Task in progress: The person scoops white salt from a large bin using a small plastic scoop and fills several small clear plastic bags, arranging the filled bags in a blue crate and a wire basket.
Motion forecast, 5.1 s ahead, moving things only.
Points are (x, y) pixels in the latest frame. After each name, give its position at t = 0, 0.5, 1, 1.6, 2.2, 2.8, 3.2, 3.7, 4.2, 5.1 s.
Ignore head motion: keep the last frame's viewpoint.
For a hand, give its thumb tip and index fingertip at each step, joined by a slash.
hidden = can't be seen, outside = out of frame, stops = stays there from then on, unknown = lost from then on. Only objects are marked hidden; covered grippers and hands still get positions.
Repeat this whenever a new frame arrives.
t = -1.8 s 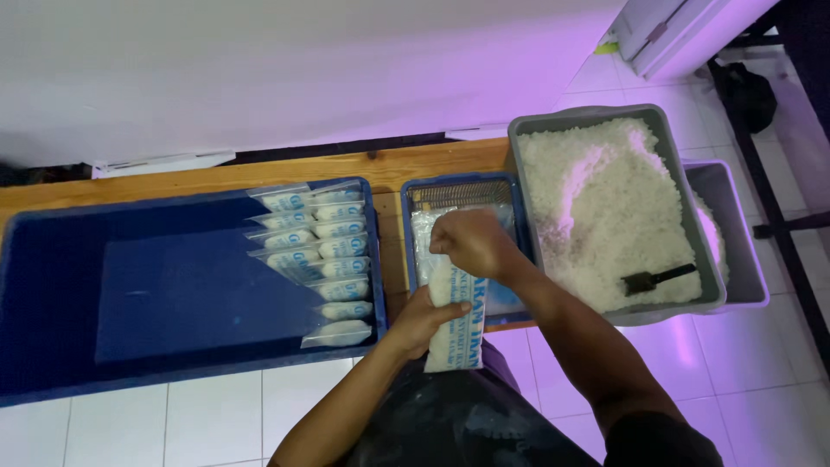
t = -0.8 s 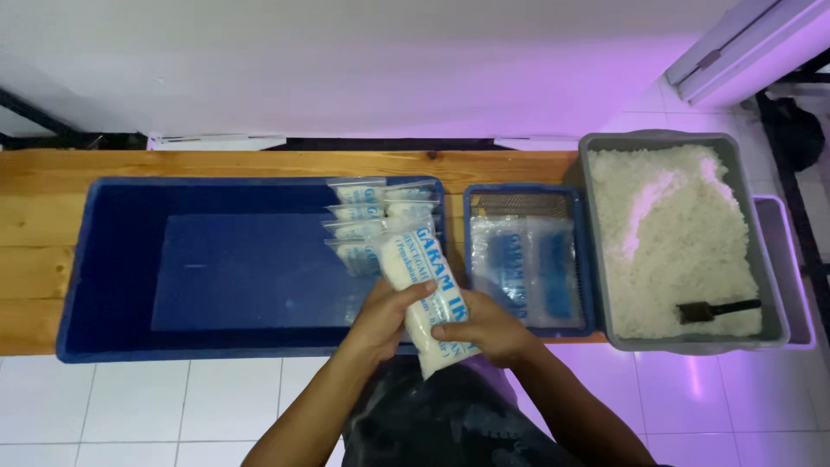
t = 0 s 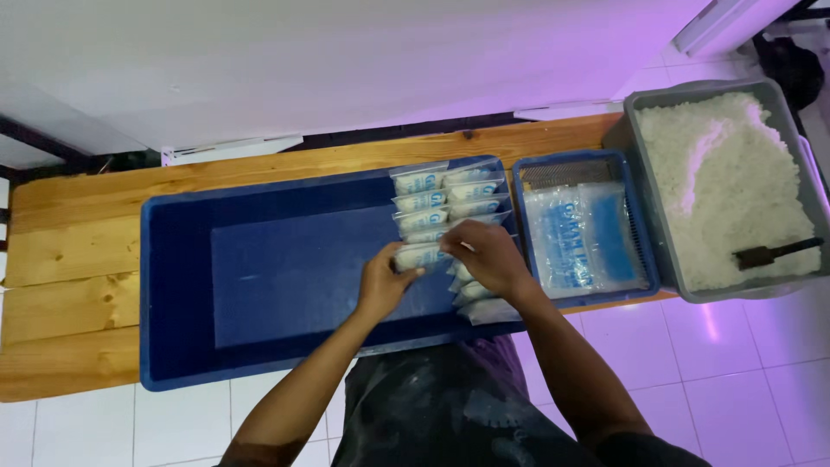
clear plastic bag: hidden hidden hidden hidden (602, 235) (607, 235) (647, 238) (785, 236) (782, 238) (781, 225)
small black scoop: (770, 254) (770, 254) (770, 254) (770, 254) (770, 254) (770, 254) (770, 254) (770, 254) (770, 254) (753, 255)
left hand: (424, 271)/(412, 248) (437, 273)/(405, 257) (441, 268)/(418, 245) (411, 248)/(395, 232) (602, 262)/(592, 248) (613, 241)/(547, 223) (691, 252)/(622, 185) (769, 261)/(779, 192) (763, 276)/(789, 211) (799, 235)/(780, 194)
right hand: (447, 241)/(439, 241) (443, 244)/(446, 246) (451, 249)/(450, 246) (533, 238)/(539, 237) (564, 255)/(586, 241) (591, 254)/(592, 242) (630, 285)/(642, 268) (810, 246)/(806, 234) (804, 247)/(802, 224) (794, 239)/(784, 215)

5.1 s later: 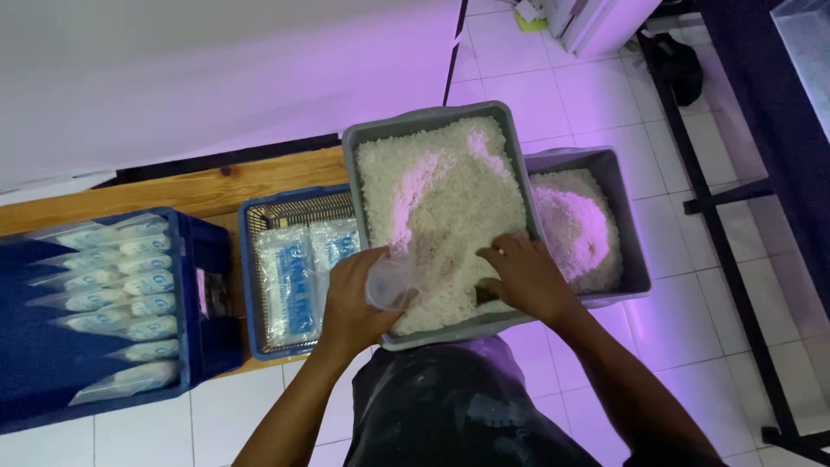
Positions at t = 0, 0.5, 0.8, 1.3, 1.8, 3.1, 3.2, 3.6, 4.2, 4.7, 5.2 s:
clear plastic bag: (390, 284) (377, 287) (376, 296) (373, 304) (413, 287) (416, 283) (413, 285) (413, 285) (439, 275) (432, 278) (422, 280)
small black scoop: (490, 291) (480, 245) (441, 184) (427, 235) (476, 234) (462, 179) (450, 187) (438, 246) (474, 241) (465, 206) (444, 236)
left hand: (415, 293)/(386, 251) (413, 290)/(373, 253) (409, 297)/(369, 263) (405, 304)/(363, 271) (445, 294)/(407, 251) (444, 289)/(408, 250) (442, 290)/(406, 251) (441, 292)/(406, 254) (458, 286)/(427, 247) (454, 288)/(417, 248) (446, 286)/(410, 250)
right hand: (487, 281)/(483, 255) (506, 239)/(501, 233) (464, 181)/(459, 168) (438, 228)/(433, 223) (505, 230)/(496, 223) (489, 176)/(483, 163) (473, 184)/(467, 172) (459, 240)/(454, 230) (511, 234)/(503, 218) (503, 200)/(492, 188) (460, 234)/(456, 223)

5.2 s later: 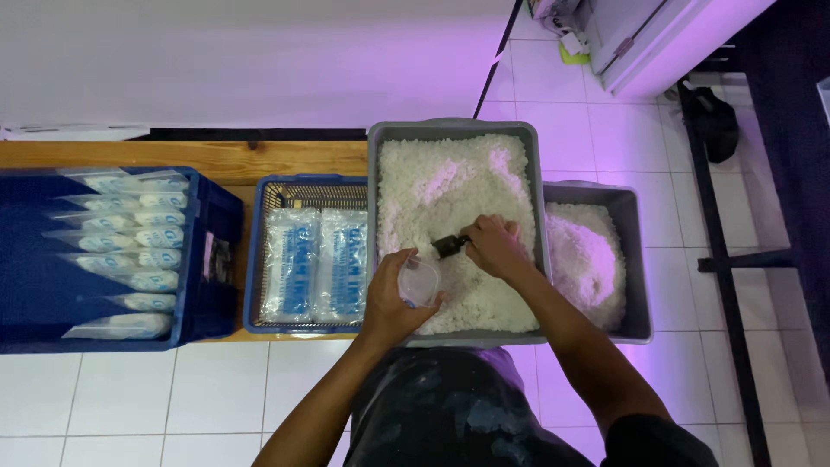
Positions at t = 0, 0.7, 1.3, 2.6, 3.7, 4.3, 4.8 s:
clear plastic bag: (419, 283) (438, 281) (430, 283) (441, 283) (434, 280) (442, 281) (430, 281)
small black scoop: (450, 245) (475, 255) (491, 214) (453, 275) (470, 255) (454, 272) (528, 197)
left hand: (441, 292)/(412, 251) (457, 296)/(428, 251) (453, 297)/(422, 253) (462, 296)/(431, 247) (457, 303)/(431, 256) (463, 300)/(435, 249) (452, 304)/(424, 254)
right hand: (466, 246)/(464, 234) (514, 254)/(503, 239) (519, 216)/(516, 203) (487, 275)/(474, 267) (495, 255)/(489, 245) (487, 277)/(476, 262) (554, 197)/(549, 197)

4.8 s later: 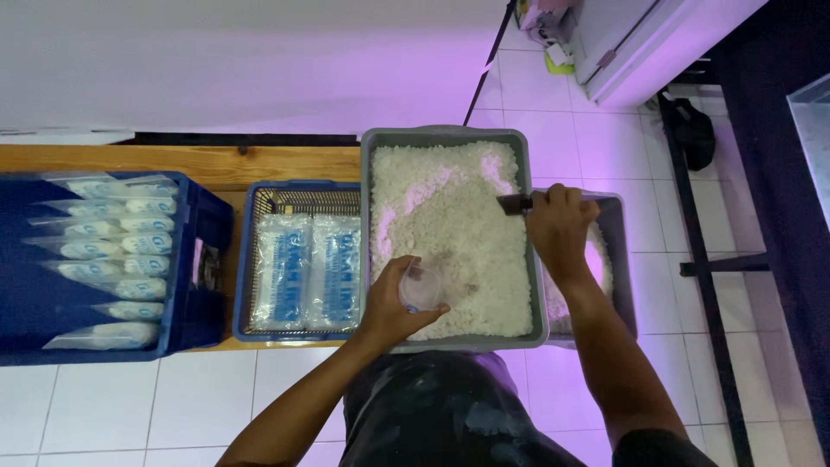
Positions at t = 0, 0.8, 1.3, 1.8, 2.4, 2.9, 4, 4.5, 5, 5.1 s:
small black scoop: (517, 204) (487, 237) (443, 281) (466, 221) (469, 249) (442, 282) (462, 253) (448, 279) (479, 238) (468, 257)
right hand: (543, 204)/(538, 203) (514, 244)/(512, 233) (474, 282)/(462, 272) (486, 226)/(484, 214) (495, 252)/(491, 241) (473, 286)/(460, 274) (487, 255)/(483, 245) (481, 277)/(468, 269) (501, 240)/(501, 229) (486, 258)/(486, 246)

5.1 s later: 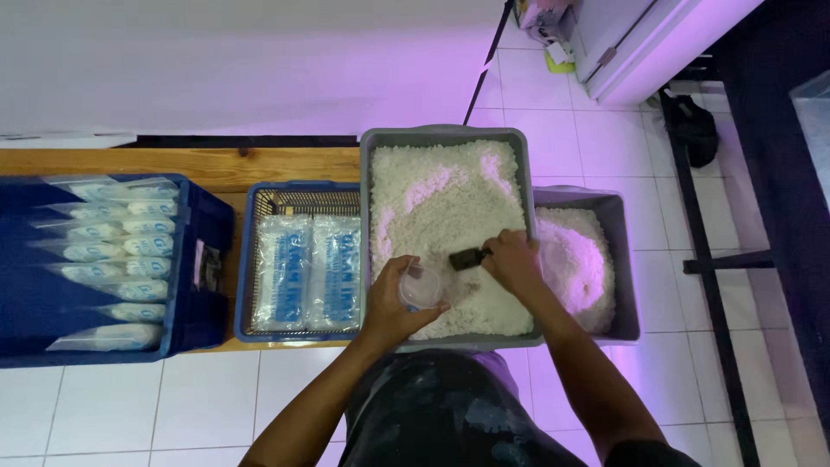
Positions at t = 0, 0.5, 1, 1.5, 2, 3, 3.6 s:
small black scoop: (468, 258) (464, 260) (442, 278) (468, 224) (445, 255) (453, 268) (440, 265)
right hand: (486, 259)/(486, 247) (486, 259)/(483, 252) (473, 279)/(464, 269) (494, 227)/(490, 216) (459, 261)/(460, 247) (493, 269)/(482, 255) (456, 268)/(456, 259)

